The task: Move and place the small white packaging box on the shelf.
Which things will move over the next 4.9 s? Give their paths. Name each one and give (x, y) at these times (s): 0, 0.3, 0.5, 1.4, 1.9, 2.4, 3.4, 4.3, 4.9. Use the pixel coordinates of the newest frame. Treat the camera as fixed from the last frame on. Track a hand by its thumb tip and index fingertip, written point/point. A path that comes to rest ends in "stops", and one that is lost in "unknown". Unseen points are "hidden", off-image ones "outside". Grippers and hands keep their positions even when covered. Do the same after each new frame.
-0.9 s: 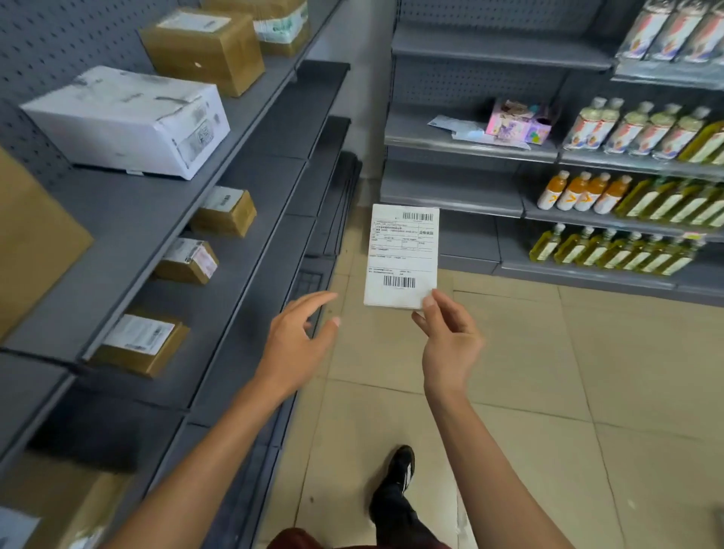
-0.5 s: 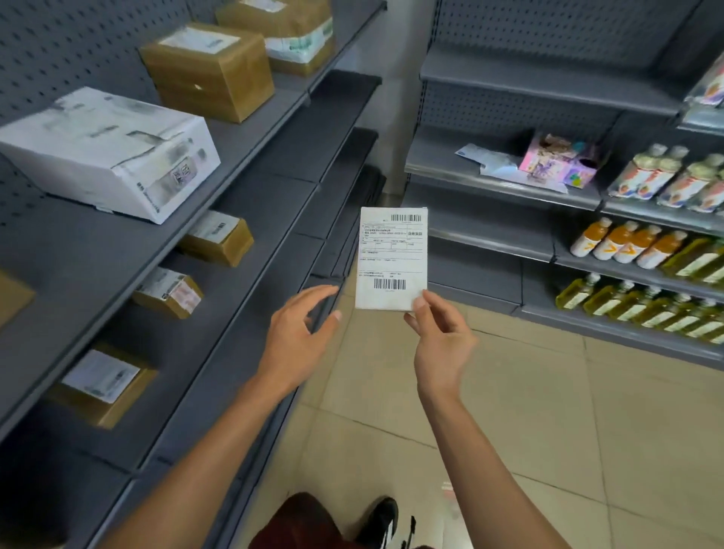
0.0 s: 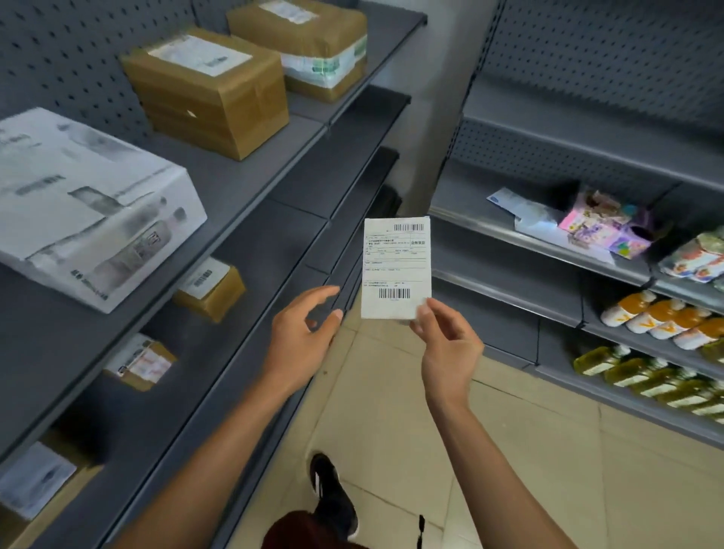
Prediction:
small white box with barcode label: (396, 267) (384, 230) (366, 219) (297, 236) (264, 235) (250, 229) (251, 231) (251, 231) hidden
left hand: (337, 312)/(341, 288) (338, 252)/(342, 234) (329, 241)/(330, 224) (313, 259)/(306, 250) (288, 256)/(282, 245) (281, 254)/(275, 243) (286, 285)/(267, 280) outside unknown
right hand: (427, 308)/(428, 303) (409, 256)/(409, 251) (392, 240)/(392, 235) (324, 229)/(322, 227) (294, 230)/(291, 227) (278, 221)/(275, 220) (297, 263)/(281, 258) outside unknown

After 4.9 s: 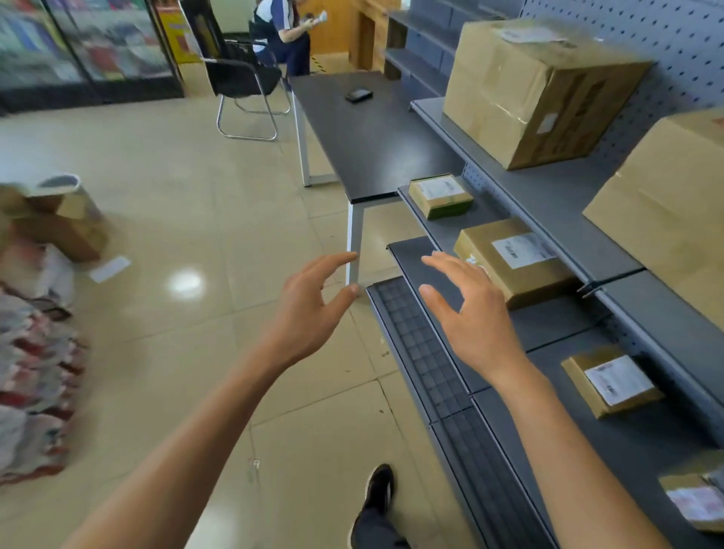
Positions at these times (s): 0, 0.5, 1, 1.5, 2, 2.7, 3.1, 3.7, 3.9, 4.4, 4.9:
black smartphone: (359, 95) (359, 95) (359, 95) (359, 95) (359, 95) (359, 95) (359, 95) (359, 95) (359, 95) (360, 94) (345, 86)
left hand: (354, 282)/(356, 252) (320, 189)/(319, 166) (257, 110)/(255, 94) (263, 75)/(263, 63) (269, 51)/(269, 39) (277, 26)/(280, 19) (308, 34)/(313, 31) (342, 60)/(346, 61) (349, 70)/(352, 73) (353, 83)/(356, 90) (337, 77)/(340, 82)
right hand: (424, 288)/(422, 259) (371, 180)/(367, 162) (300, 109)/(297, 95) (297, 75)/(294, 63) (301, 51)/(300, 43) (305, 35)/(307, 28) (336, 45)/(338, 38) (356, 73)/(359, 72) (359, 80)/(365, 82) (358, 94)/(365, 101) (340, 85)/(342, 89)

